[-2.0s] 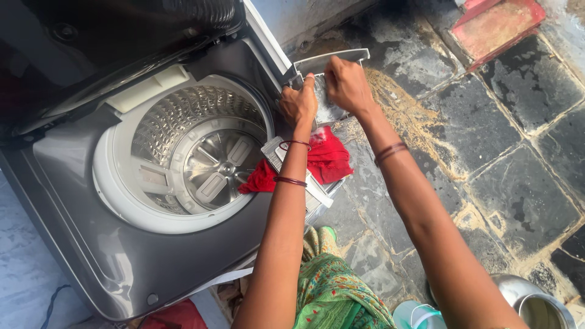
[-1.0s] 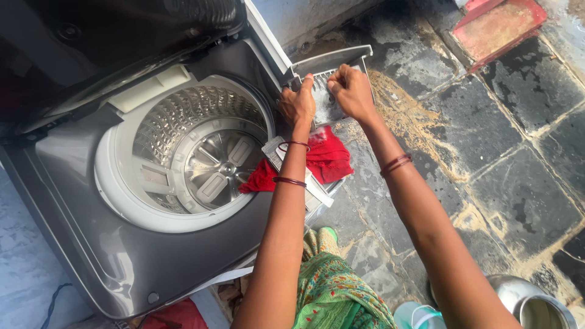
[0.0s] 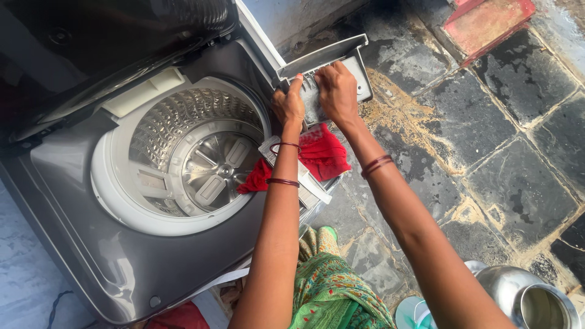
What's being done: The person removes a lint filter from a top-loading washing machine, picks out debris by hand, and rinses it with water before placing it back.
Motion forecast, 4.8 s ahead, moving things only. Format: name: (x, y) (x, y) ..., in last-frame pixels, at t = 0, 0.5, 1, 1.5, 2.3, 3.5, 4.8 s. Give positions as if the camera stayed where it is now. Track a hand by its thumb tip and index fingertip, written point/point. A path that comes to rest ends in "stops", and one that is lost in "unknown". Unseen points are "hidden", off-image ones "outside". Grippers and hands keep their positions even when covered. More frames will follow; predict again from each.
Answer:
right hand: (317, 78)/(318, 75) (323, 87)/(322, 84) (318, 84)/(321, 82) (315, 79)/(316, 76) (314, 76)/(316, 74) (316, 89)/(319, 87) (316, 83)/(321, 85)

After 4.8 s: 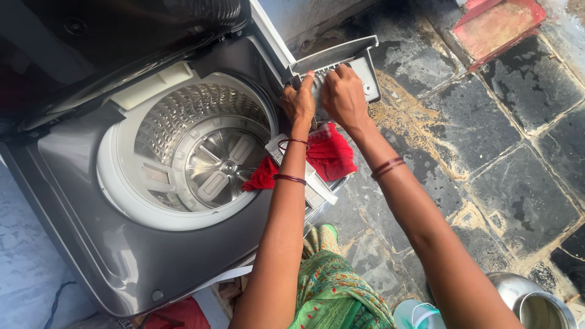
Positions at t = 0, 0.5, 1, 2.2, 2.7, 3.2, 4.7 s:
grey plastic detergent drawer: (335, 77) (334, 74) (332, 76) (343, 82) (339, 86) (355, 73) (319, 79)
left hand: (310, 72)/(303, 83) (308, 70)/(300, 85) (307, 69)/(300, 80) (344, 92)/(362, 79) (337, 97)/(355, 82) (344, 60)/(329, 45) (296, 72)/(289, 79)
right hand: (327, 82)/(332, 84) (322, 74)/(325, 74) (334, 82)/(336, 82) (322, 123)/(325, 120) (319, 125)/(324, 120) (323, 124)/(326, 121) (360, 111)/(360, 111)

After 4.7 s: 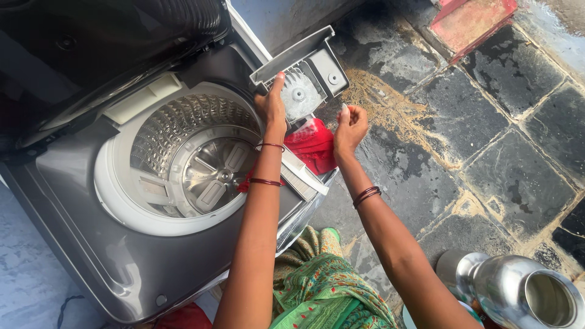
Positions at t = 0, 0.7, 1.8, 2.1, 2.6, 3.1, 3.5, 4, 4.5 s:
left hand: (280, 73)/(275, 81) (284, 72)/(271, 89) (280, 73)/(268, 93) (282, 72)/(269, 93) (284, 73)/(270, 92) (287, 73)/(274, 95) (287, 73)/(278, 93) stops
right hand: (346, 106)/(346, 106) (310, 80)/(310, 79) (314, 94)/(313, 96) (313, 85)/(314, 89) (308, 89)/(309, 87) (307, 84)/(312, 86) (307, 81)/(310, 82) (308, 87)/(307, 86) (310, 89)/(309, 87)

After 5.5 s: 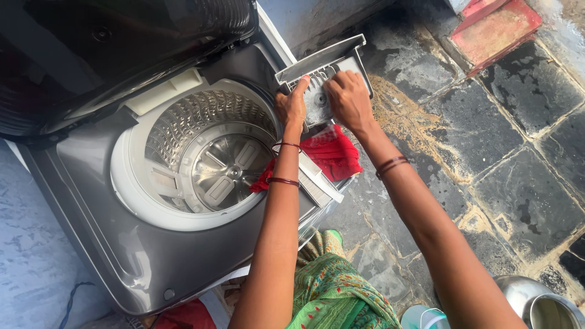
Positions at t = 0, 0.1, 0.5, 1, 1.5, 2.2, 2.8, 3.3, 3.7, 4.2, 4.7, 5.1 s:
right hand: (327, 88)/(327, 85) (329, 88)/(327, 84) (328, 89)/(324, 83) (328, 92)/(327, 88) (333, 98)/(328, 95) (335, 99)/(330, 96) (335, 78)/(331, 73) (340, 82)/(334, 81) (344, 88)/(340, 91) (343, 91)/(338, 90) (340, 89)/(339, 94) (337, 106)/(333, 107)

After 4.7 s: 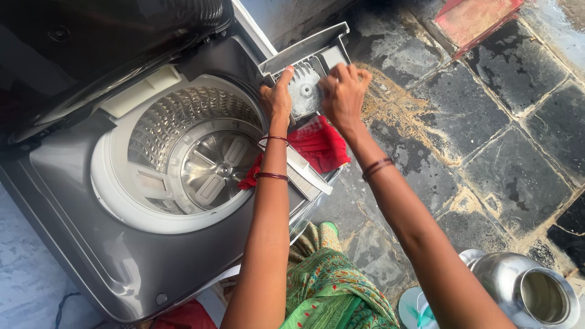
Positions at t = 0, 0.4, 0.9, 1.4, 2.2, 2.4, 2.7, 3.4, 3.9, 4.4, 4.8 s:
grey plastic detergent drawer: (310, 72) (310, 73) (311, 71) (311, 71) (311, 71) (311, 71) (309, 70) (310, 72) (312, 71) (311, 74) (346, 40)
left hand: (291, 67)/(276, 80) (289, 66)/(274, 80) (291, 68)/(281, 84) (291, 66)/(279, 88) (290, 66)/(282, 80) (290, 67)/(279, 81) (290, 66)/(277, 83) (291, 67)/(274, 84) (292, 68)/(273, 85) (291, 67)/(273, 83) (341, 56)/(321, 28)
right hand: (322, 80)/(321, 86) (320, 98)/(317, 100) (324, 91)/(328, 92) (317, 96)/(324, 100) (317, 97)/(323, 98) (314, 101)/(320, 101) (310, 107)/(316, 108) (325, 79)/(327, 81) (324, 76)/(324, 81) (326, 109)/(328, 108) (307, 125)/(310, 123)

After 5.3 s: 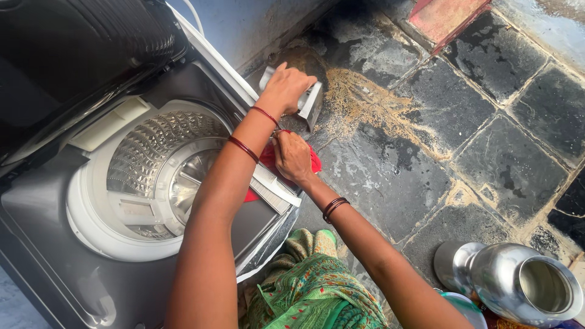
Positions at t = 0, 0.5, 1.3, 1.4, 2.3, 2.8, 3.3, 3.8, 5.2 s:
grey plastic detergent drawer: (294, 95) (290, 79) (251, 89) (253, 88) (254, 83) (254, 66) (246, 59) (245, 55) (250, 53)
left hand: (291, 99)/(308, 86) (275, 70)/(259, 61) (243, 96)/(228, 94) (245, 96)/(229, 99) (252, 83)/(222, 56) (251, 57)/(229, 36) (265, 42)/(219, 30) (241, 44)/(217, 31) (242, 45)/(221, 30)
right hand: (274, 141)/(277, 138) (277, 138)/(279, 136) (283, 131)/(284, 129) (283, 131)/(285, 128) (283, 132)/(285, 129) (278, 83)/(277, 84) (256, 73)/(259, 77) (255, 75)/(258, 75) (256, 79)/(256, 81)

